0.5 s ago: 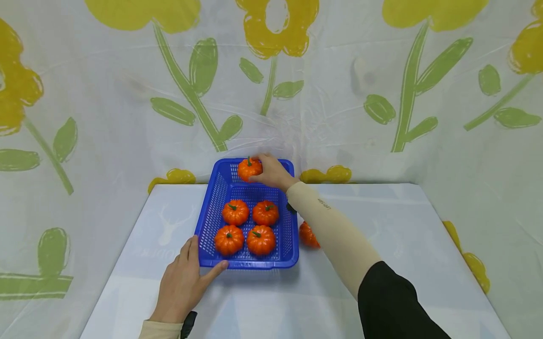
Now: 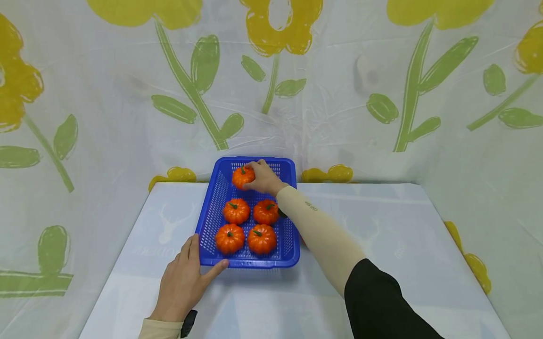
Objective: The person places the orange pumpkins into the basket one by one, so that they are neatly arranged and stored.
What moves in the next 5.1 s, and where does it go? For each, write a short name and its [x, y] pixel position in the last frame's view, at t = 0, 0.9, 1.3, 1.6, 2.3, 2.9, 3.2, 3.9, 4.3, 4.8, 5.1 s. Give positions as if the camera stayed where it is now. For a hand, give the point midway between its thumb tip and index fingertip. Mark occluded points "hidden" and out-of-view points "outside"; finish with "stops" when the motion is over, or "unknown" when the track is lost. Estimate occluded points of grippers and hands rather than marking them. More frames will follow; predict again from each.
small orange pumpkin: [243, 178] [243, 188] stops
small orange pumpkin: [313, 234] [313, 234] [313, 234] [313, 234] [313, 234] [313, 234] [313, 234] [315, 234] [325, 228] [337, 211] [333, 202]
right hand: [242, 177] [242, 187] [242, 182] [243, 173] [294, 184] [318, 225] [316, 234] [316, 234] [328, 229] [339, 211] [337, 203]

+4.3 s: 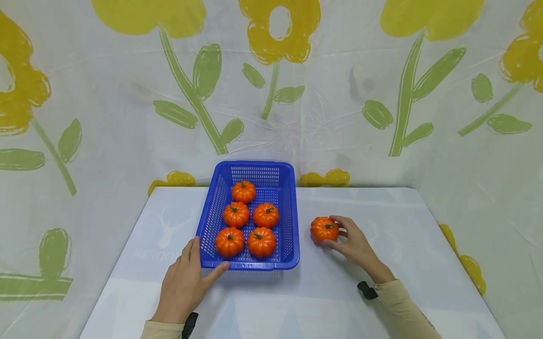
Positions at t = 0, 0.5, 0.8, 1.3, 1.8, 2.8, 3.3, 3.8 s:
small orange pumpkin: [324, 230] [335, 212] [331, 204] [316, 194] [295, 184] [266, 183] [263, 186] [264, 190]
right hand: [326, 231] [337, 213] [335, 206] [317, 195] [296, 183] [264, 182] [261, 186] [261, 190]

